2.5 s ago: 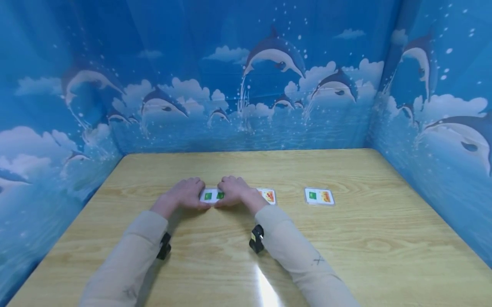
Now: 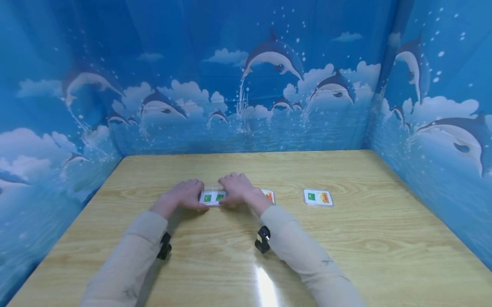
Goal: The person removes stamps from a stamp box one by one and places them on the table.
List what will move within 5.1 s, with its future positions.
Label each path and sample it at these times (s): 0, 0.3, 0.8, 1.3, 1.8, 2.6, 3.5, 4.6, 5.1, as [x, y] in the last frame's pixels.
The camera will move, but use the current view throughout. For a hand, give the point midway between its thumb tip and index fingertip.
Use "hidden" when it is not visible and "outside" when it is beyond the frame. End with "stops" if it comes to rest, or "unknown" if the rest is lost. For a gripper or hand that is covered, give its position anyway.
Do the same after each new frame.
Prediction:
clear plastic box lid: [214, 194] [218, 192] [224, 195] [223, 209] [217, 216] stops
right hand: [218, 193] [221, 191] [227, 194] [229, 210] [222, 217] [221, 210] [222, 186] [219, 194] [220, 196]

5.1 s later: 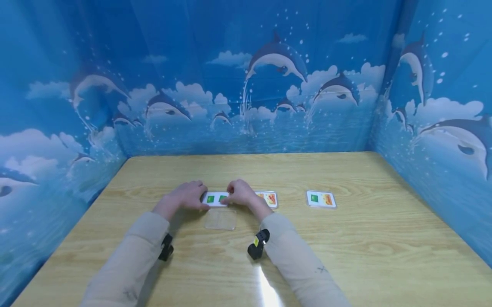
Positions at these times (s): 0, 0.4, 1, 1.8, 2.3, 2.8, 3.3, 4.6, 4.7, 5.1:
green stamp: [223, 199] [225, 197] [226, 194] [228, 194] [228, 187] [229, 186] [229, 185] [229, 187] [230, 187] hidden
right hand: [223, 197] [224, 196] [225, 193] [229, 192] [230, 185] [232, 183] [232, 183] [227, 181] [224, 180] [214, 182]

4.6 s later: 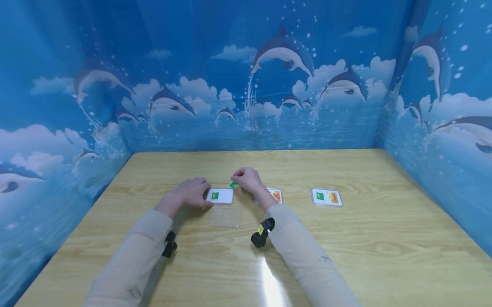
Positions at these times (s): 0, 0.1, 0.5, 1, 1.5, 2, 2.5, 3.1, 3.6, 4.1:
right hand: [231, 178] [229, 177] [218, 179] [215, 187] [216, 192] [216, 194] [216, 193] [217, 191] [217, 190] [221, 188]

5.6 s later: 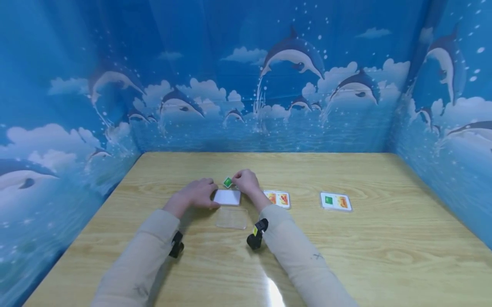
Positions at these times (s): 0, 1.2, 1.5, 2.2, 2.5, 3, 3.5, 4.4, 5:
clear plastic box lid: [231, 218] [231, 218] [231, 218] [231, 218] [231, 218] [231, 218] [232, 219] [232, 212] [229, 200]
left hand: [218, 198] [217, 198] [214, 195] [211, 191] [218, 197] [226, 211] [226, 220] [225, 209] [223, 198]
right hand: [231, 181] [234, 179] [235, 177] [241, 183] [242, 194] [240, 213] [241, 219] [240, 209] [237, 198]

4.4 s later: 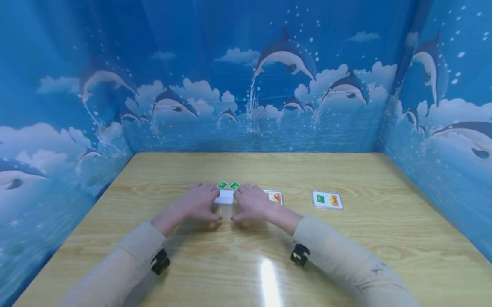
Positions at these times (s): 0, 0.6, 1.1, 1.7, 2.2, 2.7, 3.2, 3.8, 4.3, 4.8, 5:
clear plastic box lid: [225, 211] [223, 200] stops
left hand: [219, 209] [217, 198] stops
right hand: [233, 209] [230, 198] stops

